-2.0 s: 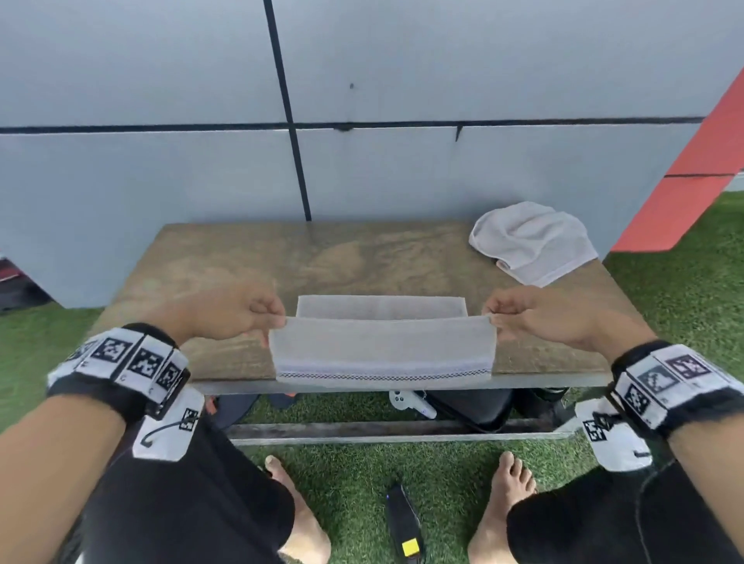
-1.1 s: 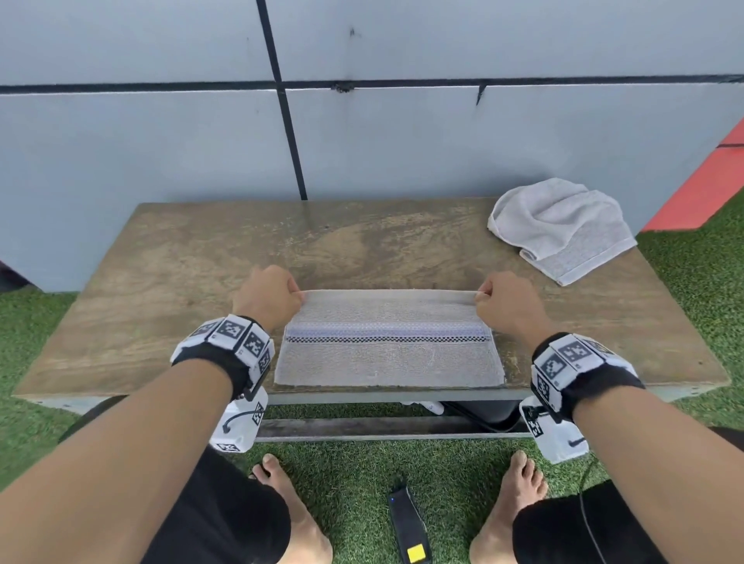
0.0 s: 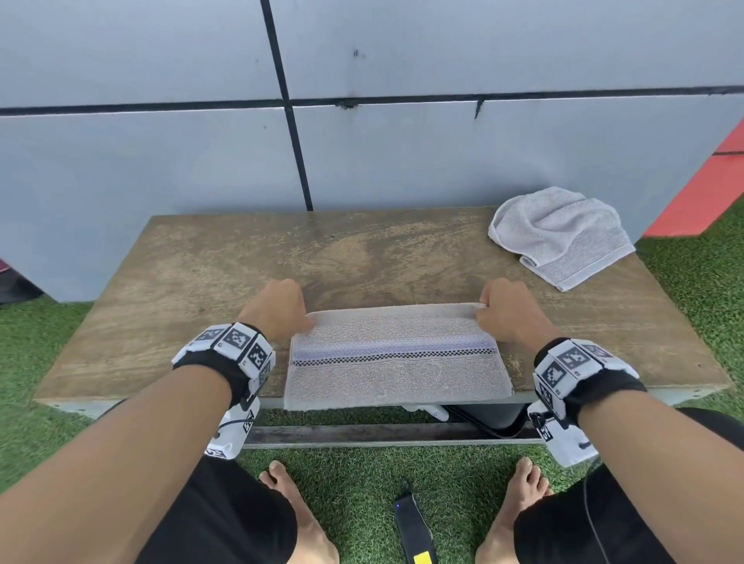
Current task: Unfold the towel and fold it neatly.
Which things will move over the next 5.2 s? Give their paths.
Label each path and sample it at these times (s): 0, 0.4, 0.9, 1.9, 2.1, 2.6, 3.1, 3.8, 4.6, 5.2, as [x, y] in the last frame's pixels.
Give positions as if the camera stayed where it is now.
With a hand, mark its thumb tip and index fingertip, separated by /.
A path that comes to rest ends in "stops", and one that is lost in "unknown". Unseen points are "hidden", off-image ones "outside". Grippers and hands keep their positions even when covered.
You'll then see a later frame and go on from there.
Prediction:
grey towel with checkered stripe: [395, 355] [398, 264] [400, 304] [400, 304] [399, 301] [395, 304] [393, 304] [387, 304] [389, 317] [392, 347]
left hand: [307, 320]/[293, 323] [297, 239]/[297, 239] [305, 328]/[295, 334] [318, 319]/[307, 313] [375, 289]/[366, 266] [379, 291]/[378, 265] [347, 290]/[345, 265] [343, 335]/[312, 318] [338, 396]/[354, 350] [362, 355]/[357, 362]
right hand: [484, 314]/[488, 316] [509, 231]/[500, 231] [505, 330]/[504, 330] [492, 322]/[502, 322] [431, 295]/[434, 280] [407, 298]/[413, 271] [440, 295]/[450, 270] [442, 337]/[442, 301] [416, 394]/[402, 363] [432, 341]/[418, 331]

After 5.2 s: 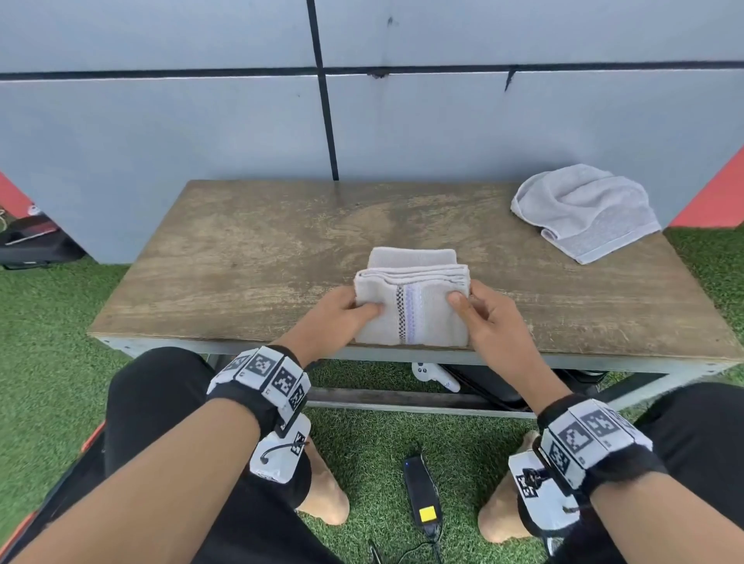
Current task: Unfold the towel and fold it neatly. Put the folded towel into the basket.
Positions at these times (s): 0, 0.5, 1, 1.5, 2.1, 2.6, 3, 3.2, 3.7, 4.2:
grey towel with checkered stripe: [412, 300] [414, 286] [415, 290] [414, 290] [410, 283] [413, 283] [384, 271] [250, 229] outside [139, 469]
left hand: [383, 306]/[378, 315] [386, 260]/[373, 281] [374, 259]/[369, 272] [412, 282]/[406, 254] [398, 275]/[371, 254] [403, 280]/[369, 275] [377, 269]/[384, 255] [259, 232]/[256, 213] outside [133, 493]/[114, 500]
right hand: [451, 293]/[437, 285] [446, 261]/[468, 281] [445, 263]/[460, 280] [423, 282]/[424, 257] [420, 281]/[436, 261] [418, 296]/[425, 266] [409, 259]/[409, 272] [300, 220]/[302, 217] [12, 368]/[5, 313] [147, 445]/[130, 440]

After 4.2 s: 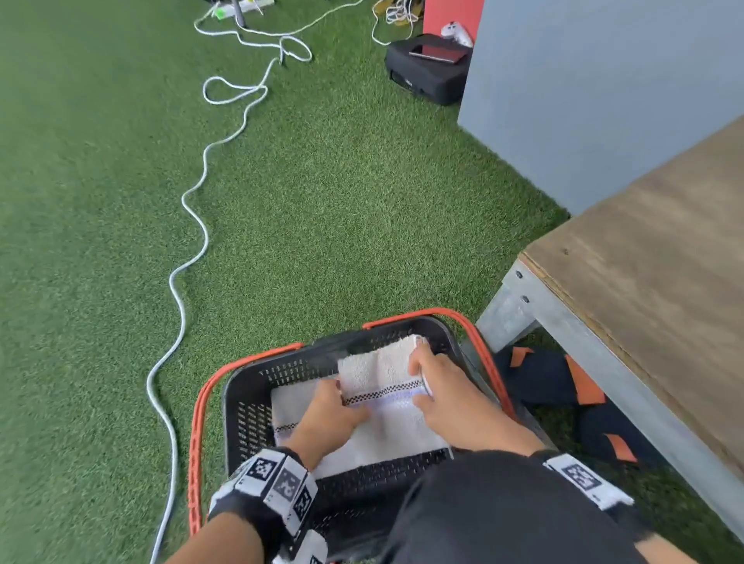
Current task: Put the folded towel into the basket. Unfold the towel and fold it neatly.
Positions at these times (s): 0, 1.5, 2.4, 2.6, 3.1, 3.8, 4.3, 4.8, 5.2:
grey towel with checkered stripe: [387, 395] outside hidden hidden hidden hidden hidden hidden hidden
left hand: [367, 411]/[348, 393] [719, 307]/[684, 318] unknown
right hand: [420, 396]/[414, 376] outside unknown

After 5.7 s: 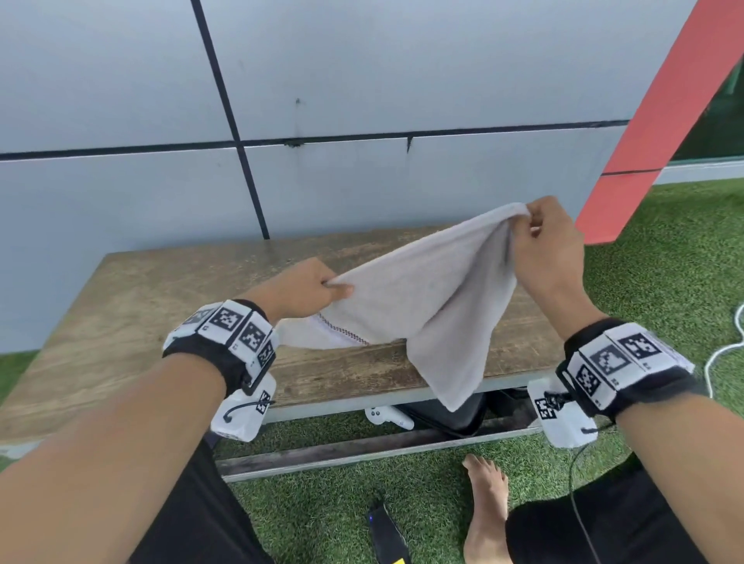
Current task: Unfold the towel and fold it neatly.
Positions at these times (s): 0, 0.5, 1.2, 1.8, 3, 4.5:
grey towel with checkered stripe: [430, 297] [424, 320] [441, 306] [438, 346] [326, 180] [338, 271]
left hand: [356, 288]/[322, 297] [376, 283]/[355, 297] [379, 281]/[353, 298] [374, 319]/[353, 340] [257, 143]/[262, 153] [239, 276]/[225, 304]
right hand: [522, 217]/[519, 217] [428, 249]/[439, 262] [463, 203]/[463, 215] [501, 312]/[503, 325] [388, 142]/[382, 148] [430, 268]/[424, 276]

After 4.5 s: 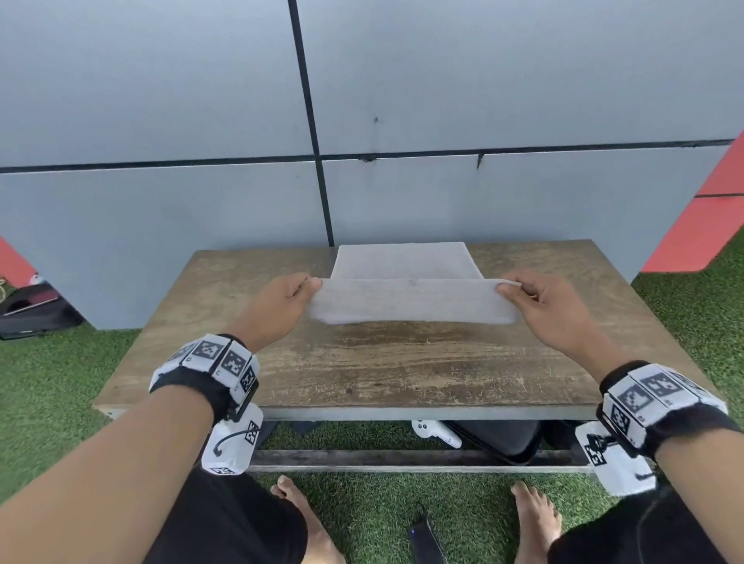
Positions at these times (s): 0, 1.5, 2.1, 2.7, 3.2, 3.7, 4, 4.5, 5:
grey towel with checkered stripe: [409, 283] [412, 322] [422, 346] [421, 328] [420, 330] stops
left hand: [318, 280]/[304, 305] [345, 332]/[341, 344] [341, 317]/[350, 326] [354, 271]/[347, 276] [359, 261]/[348, 266] [361, 261]/[354, 268] [364, 261]/[360, 266] [363, 257]/[351, 266] [363, 264]/[353, 267]
right hand: [501, 286]/[494, 294] [481, 331]/[497, 349] [497, 317]/[483, 327] [479, 275]/[485, 276] [469, 264]/[472, 266] [469, 268]/[475, 259] [467, 262]/[477, 264] [467, 274]/[480, 277] [467, 268]/[469, 267]

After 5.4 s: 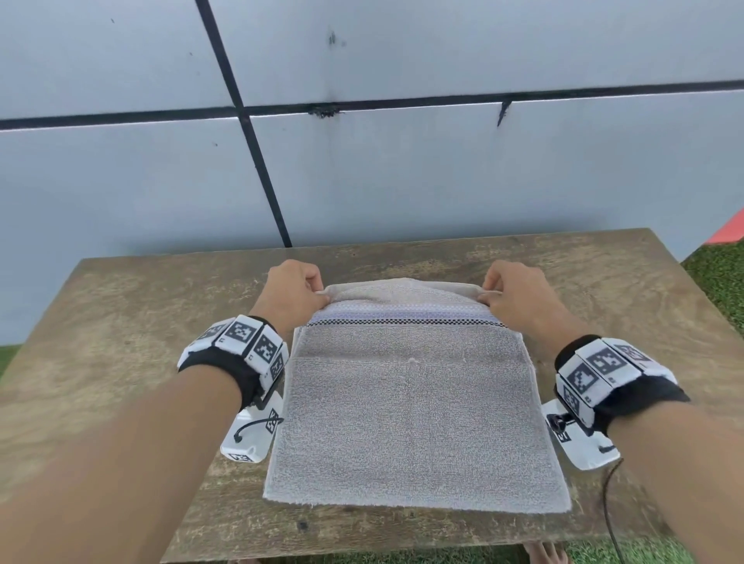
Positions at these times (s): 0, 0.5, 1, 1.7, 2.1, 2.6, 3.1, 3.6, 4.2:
grey towel with checkered stripe: [414, 393] [417, 419] [418, 426] [418, 427] [417, 430] [417, 430] [429, 407] [433, 188] [426, 382]
left hand: [327, 298]/[315, 301] [306, 341]/[291, 345] [290, 347]/[292, 359] [293, 352]/[296, 346] [294, 356]/[293, 354] [289, 353]/[285, 330] [281, 279]/[281, 280] [191, 91]/[198, 99] [223, 200]/[232, 221]
right hand: [478, 294]/[487, 293] [508, 321]/[504, 319] [509, 345]/[535, 334] [517, 344]/[547, 354] [518, 341]/[544, 351] [510, 356]/[530, 337] [571, 287]/[587, 280] [683, 95]/[704, 77] [638, 200]/[644, 205]

